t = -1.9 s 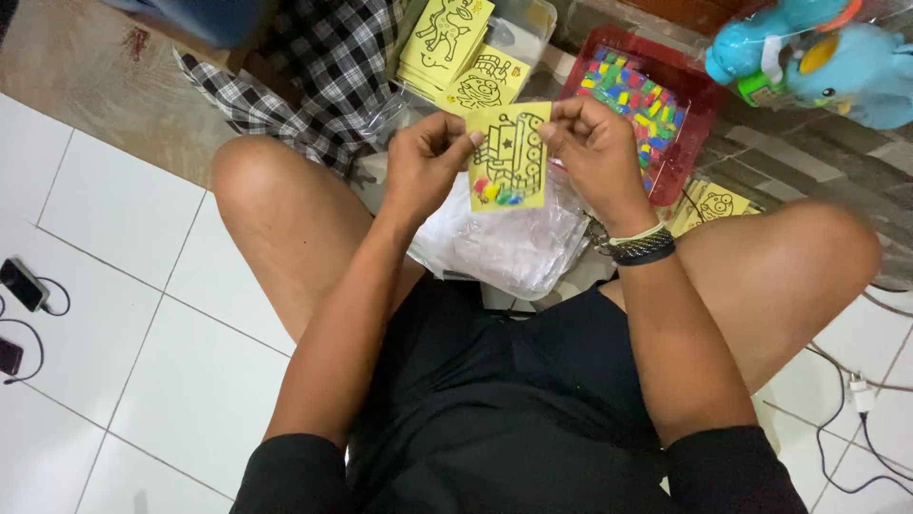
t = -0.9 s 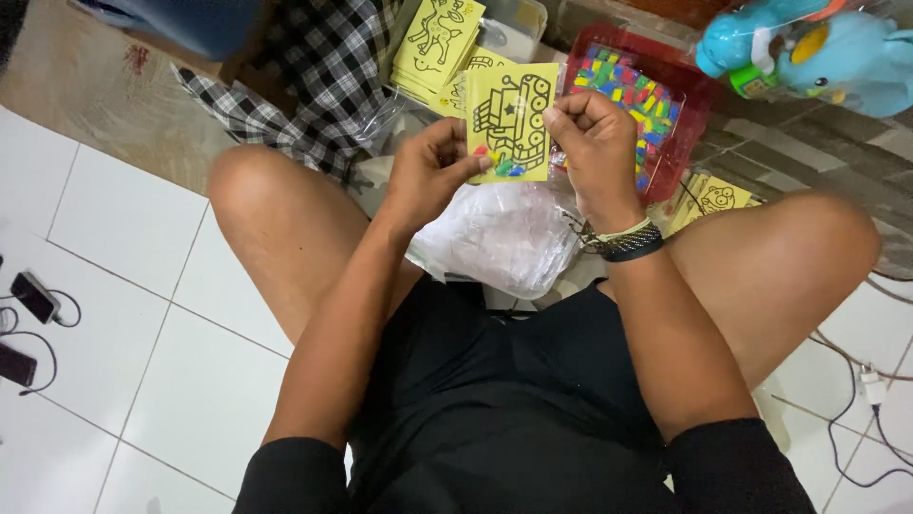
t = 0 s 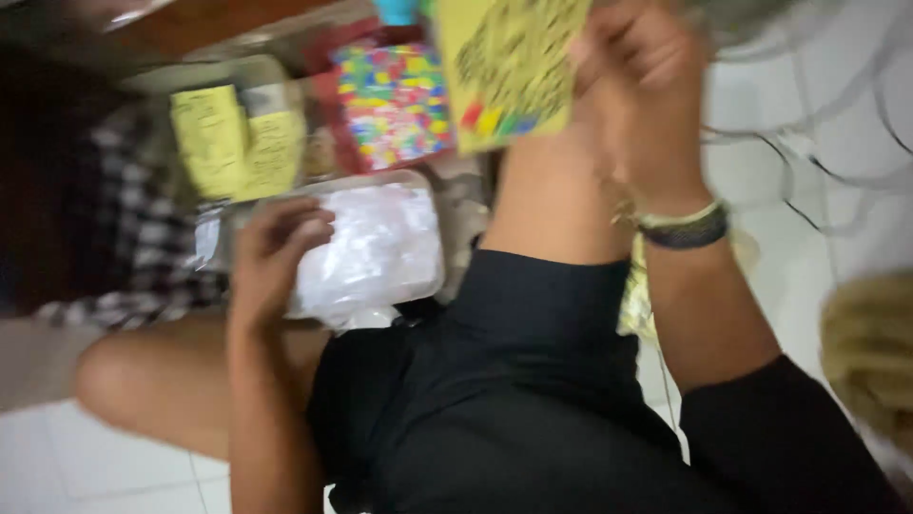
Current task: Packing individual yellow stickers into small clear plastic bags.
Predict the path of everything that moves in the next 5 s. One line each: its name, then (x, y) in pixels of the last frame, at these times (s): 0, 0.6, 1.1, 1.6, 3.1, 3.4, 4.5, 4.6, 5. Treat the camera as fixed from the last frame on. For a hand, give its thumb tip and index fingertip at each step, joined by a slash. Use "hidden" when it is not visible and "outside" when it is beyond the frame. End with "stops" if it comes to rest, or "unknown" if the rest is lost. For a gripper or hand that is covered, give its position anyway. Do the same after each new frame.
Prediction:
bagged yellow tank sticker: (511, 60) (226, 155) (227, 181) (226, 216) (305, 201) (306, 211) (290, 192) (285, 192) (277, 195)
left hand: (316, 230)/(315, 206) (216, 178)/(201, 169) (220, 186)/(156, 135) (209, 203)/(160, 166) (300, 187)/(250, 141) (294, 185)/(250, 141) (290, 181)/(253, 143) (282, 177)/(254, 146) (270, 182)/(251, 162)
right hand: (578, 49)/(584, 40) (245, 124)/(234, 119) (352, 134)/(350, 109) (342, 122)/(355, 118) (290, 159)/(281, 134) (284, 164)/(284, 150) (305, 118)/(316, 132) (289, 128)/(293, 128) (298, 158)/(281, 140)

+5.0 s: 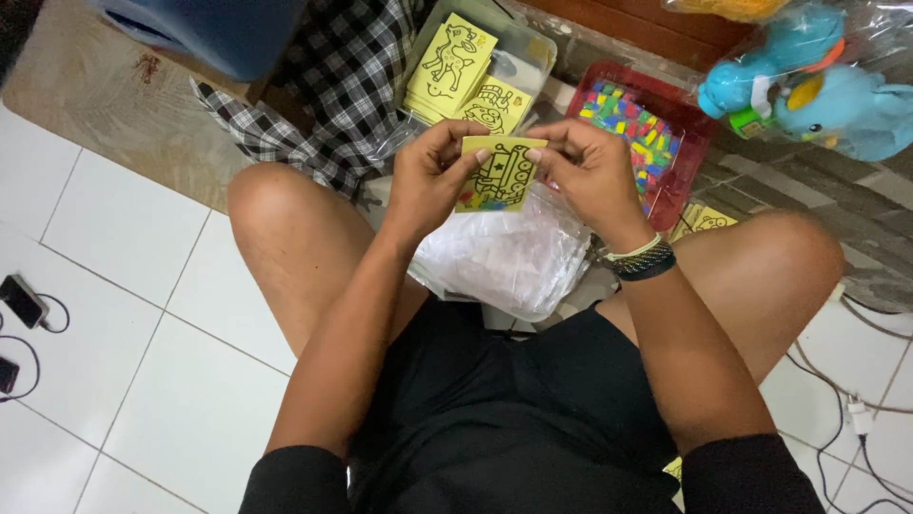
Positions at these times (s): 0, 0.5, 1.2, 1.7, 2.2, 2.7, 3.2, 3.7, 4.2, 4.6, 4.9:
bagged yellow tank sticker: (498, 174) (506, 174) (502, 148) (554, 132) (629, 350) (660, 442) (632, 414) (668, 440) hidden hidden hidden
small clear plastic bag: hidden hidden hidden hidden hidden hidden hidden hidden hidden (485, 202) (501, 185)
left hand: (491, 156)/(493, 130) (485, 166)/(481, 165) (487, 156)/(479, 154) (492, 164)/(493, 139) (455, 152)/(458, 131) (446, 176)/(450, 167) (448, 185)/(446, 172) (456, 171)/(453, 157) (468, 167)/(465, 142) (482, 185)/(481, 152) (498, 205)/(504, 178)
right hand: (527, 155)/(526, 132) (538, 144)/(545, 139) (538, 137)/(545, 134) (591, 131)/(597, 128) outside (670, 459)/(670, 457) (647, 432)/(641, 435) (796, 377)/(807, 370) (496, 256)/(498, 215) (498, 224)/(501, 218) (517, 173)/(518, 165)

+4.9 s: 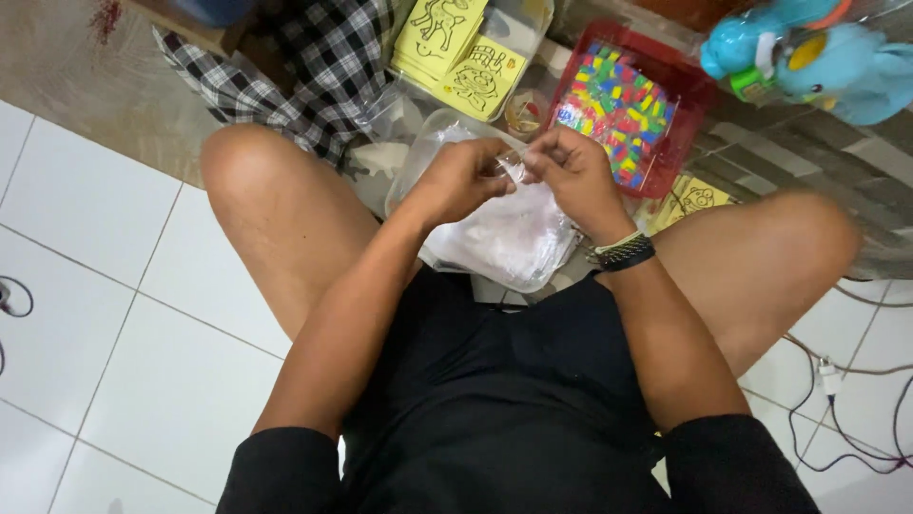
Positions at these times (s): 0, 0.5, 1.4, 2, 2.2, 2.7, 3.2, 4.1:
yellow fish sticker: (475, 86) (475, 86) (475, 86) (475, 86) (475, 86) (475, 86) (458, 93) (601, 85)
small clear plastic bag: (511, 171) (518, 164) (516, 153) (375, 33) (373, 24) (378, 27) (388, 34) (439, 73)
left hand: (509, 192)/(514, 164) (512, 157)/(513, 137) (485, 151)/(491, 132) (382, 86)/(372, 63) (385, 81)/(374, 57) (389, 81)/(380, 59) (395, 86)/(388, 71) (436, 112)/(433, 102)
right hand: (528, 159)/(529, 150) (535, 146)/(537, 132) (559, 140)/(565, 131) (469, 121)/(473, 106) (470, 113)/(474, 116) (470, 122)/(476, 119) (467, 127)/(468, 121) (639, 85)/(648, 34)

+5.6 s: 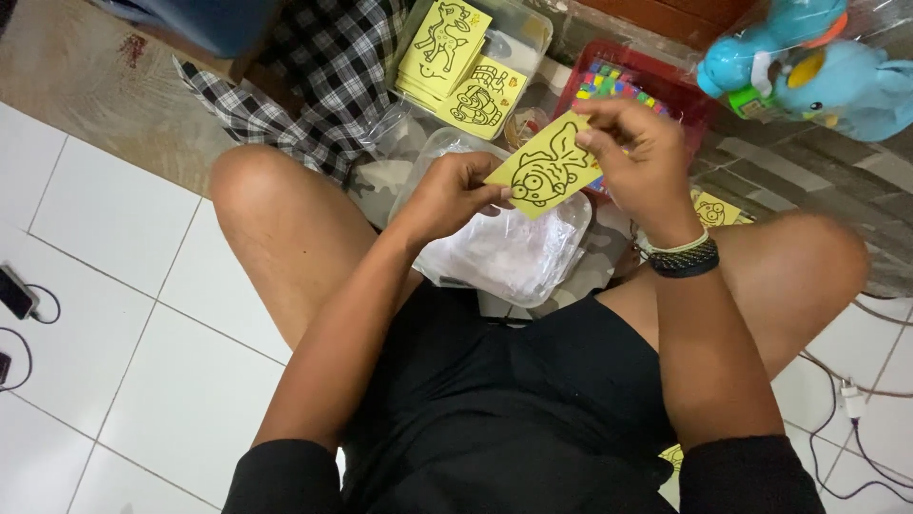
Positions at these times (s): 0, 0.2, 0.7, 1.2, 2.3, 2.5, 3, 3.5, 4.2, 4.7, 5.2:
yellow fish sticker: (549, 166) (528, 176) (504, 197) (487, 215) (464, 157) (469, 157) (503, 178) (505, 179) (424, 126) (421, 128) (454, 144)
small clear plastic bag: (499, 208) (508, 196) (504, 194) (489, 204) (472, 146) (477, 146) (511, 160) (511, 164) (427, 114) (429, 118) (461, 136)
small multicolored sand packet: hidden hidden hidden hidden (615, 112) (605, 102) (551, 159) (529, 174) (455, 113) (458, 117) (479, 139)
left hand: (507, 193)/(510, 191) (506, 192)/(507, 178) (508, 185)/(509, 176) (504, 171)/(505, 153) (464, 157)/(461, 139) (465, 163)/(461, 139) (494, 186)/(496, 163) (501, 181)/(502, 167) (426, 125)/(419, 102) (430, 127)/(425, 110) (456, 145)/(454, 126)
right hand: (584, 134)/(581, 118) (555, 144)/(564, 136) (525, 169)/(528, 160) (517, 188)/(519, 171) (624, 113)/(618, 107) (622, 103)/(625, 98) (557, 148)/(559, 138) (586, 132)/(589, 103) (506, 161)/(510, 142) (501, 152)/(500, 150) (564, 95)/(562, 88)

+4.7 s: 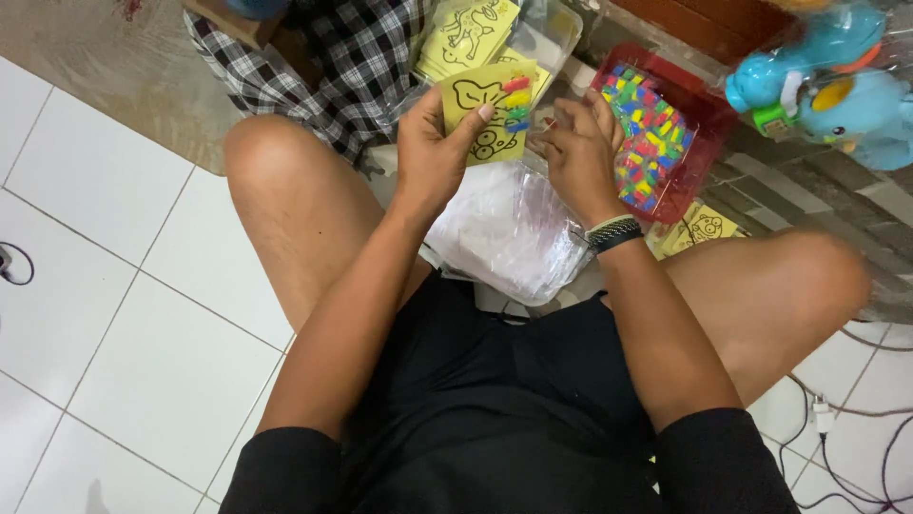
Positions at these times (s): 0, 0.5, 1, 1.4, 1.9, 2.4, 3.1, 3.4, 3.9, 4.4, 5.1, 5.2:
yellow fish sticker: (488, 113) (511, 133) (547, 163) (552, 166) (552, 164) (553, 188) (586, 134) (624, 88) (629, 106) (636, 103) (614, 81) (612, 82)
small clear plastic bag: (486, 103) (512, 126) (557, 151) (561, 153) (561, 152) (556, 182) (590, 119) (631, 65) (640, 75) (646, 80) (618, 68) (615, 72)
small multicolored sand packet: (516, 106) (530, 131) (556, 172) (558, 176) (560, 173) (570, 199) (596, 160) (626, 121) (627, 146) (624, 146) (600, 123) (597, 123)
thin wooden stick: hidden hidden (639, 115) (614, 125) (612, 136) hidden hidden hidden hidden hidden hidden hidden
left hand: (487, 113)/(482, 94) (506, 135)/(506, 114) (536, 168)/(534, 157) (539, 173)/(542, 158) (540, 168)/(546, 149) (553, 188)/(550, 169) (608, 134)/(605, 92) (629, 43)/(635, 19) (622, 18)/outside outside (607, 28)/outside (611, 31)/outside
right hand: (540, 147)/(539, 144) (622, 96)/(623, 89) (659, 117)/(670, 110) (639, 114)/(654, 107) (619, 124)/(631, 114) (591, 155)/(588, 148) (641, 69)/(632, 71) (678, 24)/(672, 24) (693, 26)/(682, 38) outside/(701, 19) (674, 35)/outside (668, 41)/outside

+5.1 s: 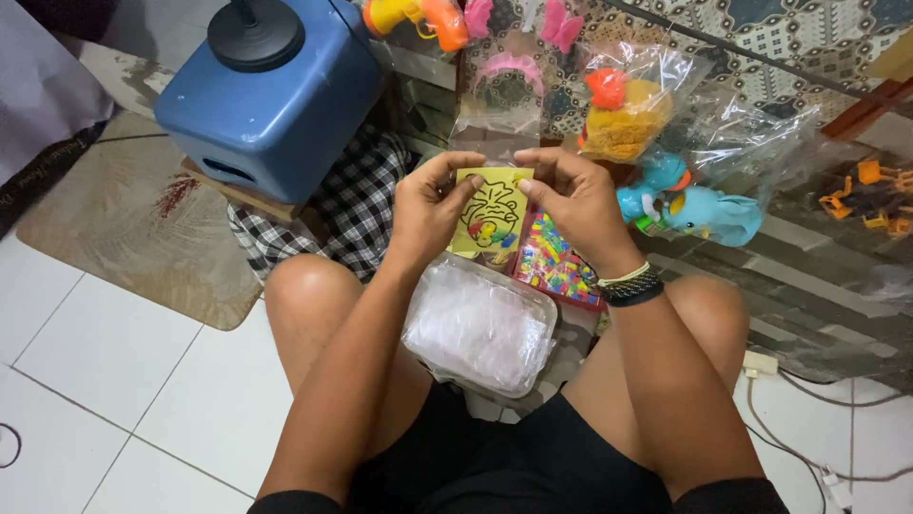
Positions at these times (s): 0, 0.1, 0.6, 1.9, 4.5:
yellow fish sticker: (494, 210) (494, 211) (499, 209) (495, 190) outside
small clear plastic bag: (494, 203) (494, 205) (499, 209) (495, 190) outside
left hand: (482, 183)/(486, 162) (484, 184)/(488, 163) (480, 189)/(472, 181) (471, 184)/(466, 192) unknown
right hand: (519, 183)/(518, 151) (519, 186)/(515, 160) (531, 176)/(534, 174) (519, 172)/(526, 168) outside

